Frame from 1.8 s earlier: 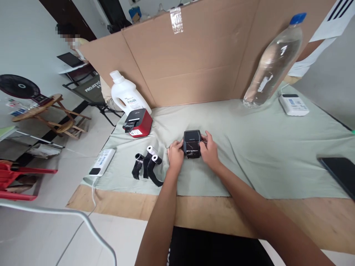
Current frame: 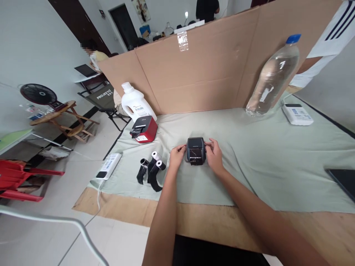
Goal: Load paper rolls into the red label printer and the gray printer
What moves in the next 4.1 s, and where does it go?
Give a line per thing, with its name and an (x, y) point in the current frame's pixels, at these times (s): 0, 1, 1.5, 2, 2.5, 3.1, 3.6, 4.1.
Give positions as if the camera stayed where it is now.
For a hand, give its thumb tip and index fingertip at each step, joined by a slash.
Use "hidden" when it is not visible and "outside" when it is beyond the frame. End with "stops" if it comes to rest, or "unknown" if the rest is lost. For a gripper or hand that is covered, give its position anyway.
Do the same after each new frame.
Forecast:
left hand: (185, 148)/(189, 147) (185, 144)/(186, 144) (184, 142)/(183, 138) unknown
right hand: (207, 146)/(208, 139) (209, 146)/(208, 140) (208, 146)/(208, 140) (207, 147)/(208, 140) (207, 148)/(208, 140) (210, 146)/(209, 140) (204, 141)/(203, 132) (199, 146)/(199, 142)

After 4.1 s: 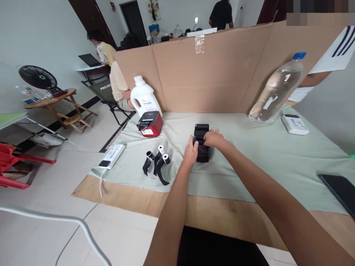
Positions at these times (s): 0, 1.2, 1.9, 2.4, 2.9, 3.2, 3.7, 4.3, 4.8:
black paper roll: (201, 140) (205, 134) (146, 135) (113, 152) (127, 161) stops
black paper roll: (161, 151) (161, 151) (161, 151) (161, 151) (161, 151) (161, 151) (158, 151) (205, 133) (205, 144)
right hand: (203, 145)/(204, 140) (206, 136)/(210, 131) (145, 127)/(150, 127) (105, 147)/(116, 146) (125, 142)/(132, 141) (157, 143)/(160, 146) (159, 147)/(161, 146) (211, 134)/(211, 130) (209, 140)/(209, 137)

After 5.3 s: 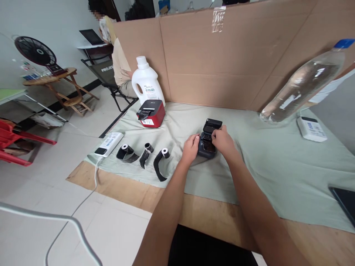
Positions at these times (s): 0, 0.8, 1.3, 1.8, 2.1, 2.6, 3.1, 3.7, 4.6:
left hand: (197, 137)/(201, 135) (199, 158)/(211, 154) (202, 159)/(211, 155) (201, 159)/(210, 154) (201, 159)/(209, 154) (205, 154)/(207, 147) (203, 137)/(205, 129) (204, 138)/(204, 129) (199, 136)/(201, 131)
right hand: (214, 137)/(212, 137) (215, 132)/(217, 130) (209, 139)/(213, 134) unknown

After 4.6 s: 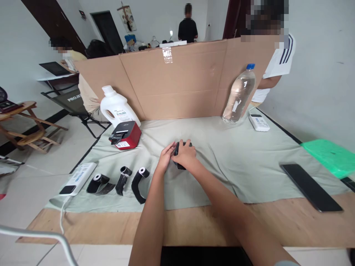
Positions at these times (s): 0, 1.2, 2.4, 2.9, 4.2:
gray portable printer: (181, 155) (248, 132) (243, 135) stops
red label printer: (126, 135) (126, 135) (126, 135) (135, 134) (182, 151)
left hand: (174, 147)/(175, 142) (190, 177)/(189, 164) (108, 136)/(108, 134) (124, 137)/(126, 135) (169, 157)/(171, 158)
right hand: (172, 155)/(182, 141) (241, 133)/(254, 125) (135, 145)/(139, 132) (139, 144)/(145, 129) (187, 165)/(191, 147)

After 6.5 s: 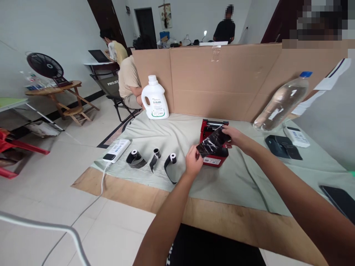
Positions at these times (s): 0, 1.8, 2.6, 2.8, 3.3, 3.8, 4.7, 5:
black paper roll: (219, 138) (148, 142) stops
black paper roll with long tail: (172, 158) (174, 161) (216, 136) (214, 142) (216, 147) hidden hidden hidden
left hand: (202, 152)/(203, 151) (205, 149)/(201, 146) (204, 151)/(200, 146) (211, 155)/(206, 149) (212, 159)/(210, 162) (213, 168)/(209, 173) (202, 150)/(200, 142) (197, 145)/(200, 140)
right hand: (217, 131)/(219, 134) (168, 159)/(174, 160) (218, 135)/(218, 134) (216, 140)/(212, 139) (223, 127)/(218, 130) (225, 142)/(222, 140) (227, 151)/(222, 142) (214, 158)/(219, 137)

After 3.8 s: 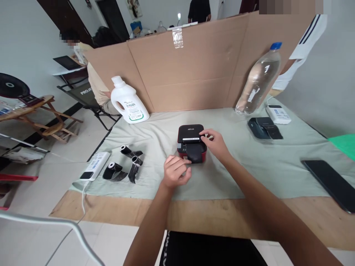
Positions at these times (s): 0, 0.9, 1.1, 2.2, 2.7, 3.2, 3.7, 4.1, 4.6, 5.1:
gray portable printer: (261, 128) (261, 128) (261, 128) (261, 128) (261, 128) (261, 128) (260, 126) (203, 138) (192, 148) (192, 149)
red label printer: (192, 143) (193, 143) (186, 141) (133, 128) stops
black paper roll: (126, 151) (126, 151) (126, 151) (126, 151) (113, 142) (140, 165) stops
left hand: (190, 167)/(187, 173) (179, 149)/(178, 140) (173, 145)/(177, 139) unknown
right hand: (202, 136)/(199, 134) (205, 146)/(201, 135) (192, 155)/(194, 132) (146, 136)/(148, 124) unknown

